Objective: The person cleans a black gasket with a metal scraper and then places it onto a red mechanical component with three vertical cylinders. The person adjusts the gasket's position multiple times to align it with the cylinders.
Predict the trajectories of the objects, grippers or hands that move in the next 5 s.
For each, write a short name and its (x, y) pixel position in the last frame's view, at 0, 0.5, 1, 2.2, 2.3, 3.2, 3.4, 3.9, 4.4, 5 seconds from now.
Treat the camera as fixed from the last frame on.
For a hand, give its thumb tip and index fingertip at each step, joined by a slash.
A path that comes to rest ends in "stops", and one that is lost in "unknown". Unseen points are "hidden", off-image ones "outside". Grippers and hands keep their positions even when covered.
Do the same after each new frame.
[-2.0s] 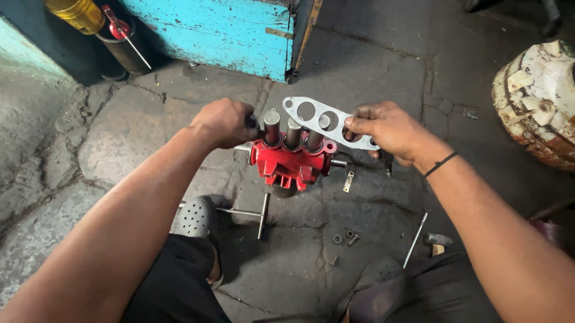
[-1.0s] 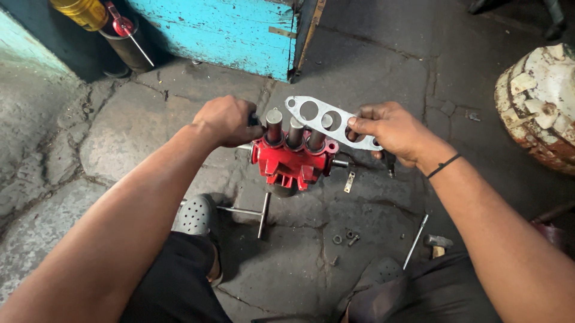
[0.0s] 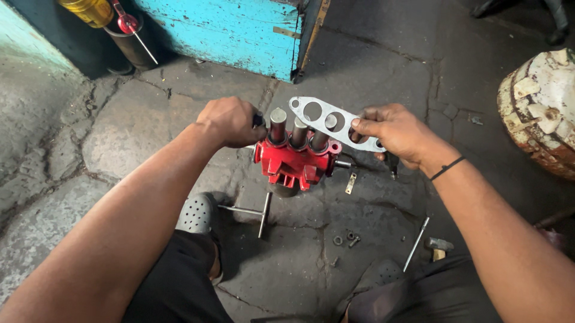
black three-hole gasket plate: (334, 122) (334, 121) (334, 124) (334, 119) (334, 119) (309, 119) (306, 120) (299, 136) (296, 146) (295, 148)
dark threaded stud bolt: (258, 120) (259, 119) (257, 121) (256, 112) (252, 107) (227, 122) (233, 120) (233, 122) (245, 119) (250, 119)
dark threaded stud bolt: (392, 165) (392, 164) (391, 166) (391, 162) (391, 163) (371, 147) (366, 149) (381, 160) (368, 164) (347, 139)
left hand: (264, 136)/(252, 127) (260, 135)/(256, 119) (260, 132)/(251, 119) (258, 128)/(252, 114) (256, 123)/(250, 110) (251, 87)/(248, 100) (263, 102)/(255, 111) (261, 112)/(252, 118) (261, 126)/(249, 135) (261, 130)/(251, 134)
right hand: (355, 123)/(353, 133) (355, 123)/(352, 132) (353, 124)/(351, 135) (355, 120)/(352, 129) (355, 119)/(353, 130) (328, 113)/(334, 113) (324, 108)/(331, 113) (342, 133)/(342, 130) (336, 147)/(334, 139) (346, 120)/(345, 108)

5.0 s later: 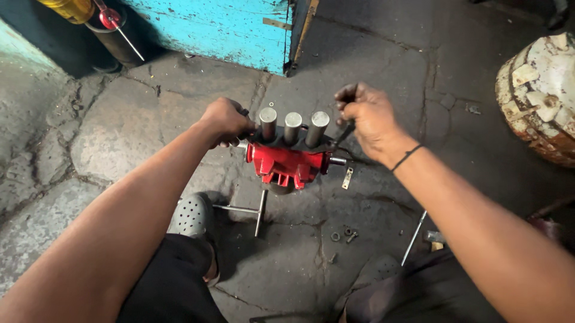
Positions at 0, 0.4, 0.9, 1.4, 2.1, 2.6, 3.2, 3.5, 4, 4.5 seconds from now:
dark threaded stud bolt: (344, 134) (337, 133) (336, 131) (339, 130) (334, 132) stops
right hand: (343, 113)/(341, 101) (337, 119)/(333, 108) (345, 148)/(338, 129) (339, 135)/(338, 119) (333, 143)/(340, 126) (325, 141)/(341, 125) (328, 148)/(343, 127) (326, 143)/(346, 130) (326, 150)/(339, 127) (328, 150)/(334, 122)

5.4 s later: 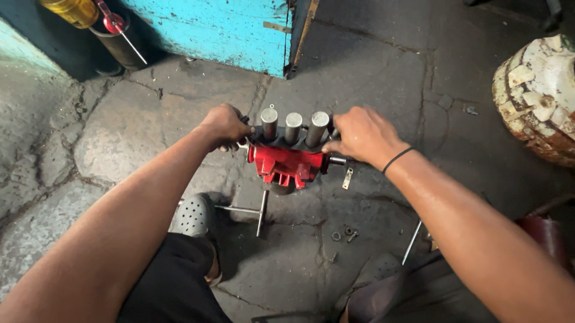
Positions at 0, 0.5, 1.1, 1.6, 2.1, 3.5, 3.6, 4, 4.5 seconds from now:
right hand: (324, 152)/(342, 131) (322, 153)/(347, 135) (326, 152)/(345, 138) (322, 153)/(347, 135) (325, 150)/(347, 136) (322, 155)/(350, 138) stops

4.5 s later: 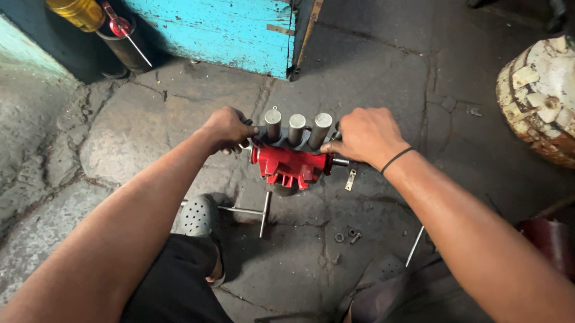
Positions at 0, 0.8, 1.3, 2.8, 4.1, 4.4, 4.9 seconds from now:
black three-hole gasket plate: (294, 145) (296, 143) (294, 144) (282, 150) stops
dark threaded stud bolt: (247, 123) (248, 122) (247, 123) hidden (285, 155) (289, 150) (269, 142)
left hand: (256, 130)/(247, 137) (258, 129)/(250, 135) (256, 131)/(249, 137) (232, 210)/(221, 213) (282, 149)/(295, 153) (271, 149)/(287, 148) (236, 147)/(239, 149)
right hand: (327, 153)/(356, 140) (333, 147)/(345, 131) (331, 144)/(350, 135) (278, 188)/(278, 184) (284, 169)/(281, 140) (290, 170)/(286, 153) (286, 124)/(283, 121)

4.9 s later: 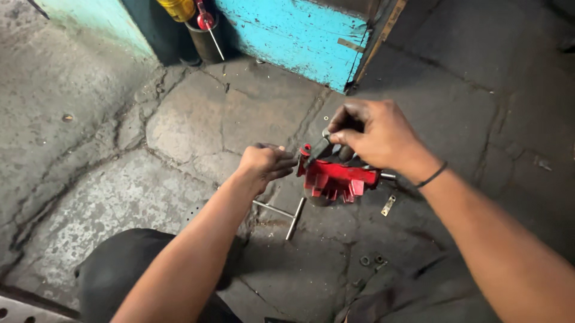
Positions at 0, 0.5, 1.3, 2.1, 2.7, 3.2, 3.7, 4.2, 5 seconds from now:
dark threaded stud bolt: (318, 150) (304, 146) (298, 159) (303, 149) (305, 145) (308, 143) stops
left hand: (282, 148)/(283, 151) (292, 153)/(293, 156) (296, 158)/(301, 160) (291, 156)/(302, 155) (298, 147)/(302, 158) (296, 148)/(301, 157) (299, 145)/(305, 154) (298, 148)/(305, 155) (288, 144)/(302, 155)
right hand: (338, 137)/(335, 134) (313, 137)/(315, 131) (308, 151)/(305, 145) (303, 149)/(313, 139) (303, 153)/(313, 137) (293, 141)/(313, 130) (302, 150)/(318, 134) (301, 151)/(314, 129) (300, 151)/(312, 132)

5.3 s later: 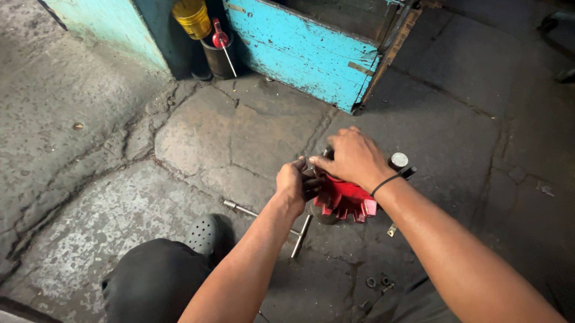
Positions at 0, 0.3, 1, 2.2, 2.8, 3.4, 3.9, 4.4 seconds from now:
left hand: (301, 158)/(312, 167) (303, 160)/(312, 169) (309, 173)/(320, 167) (311, 161)/(308, 164) stops
right hand: (315, 163)/(332, 148) (319, 165)/(329, 151) (324, 166)/(327, 152) (318, 165)/(332, 151) (316, 164)/(333, 150) (323, 167)/(330, 152) stops

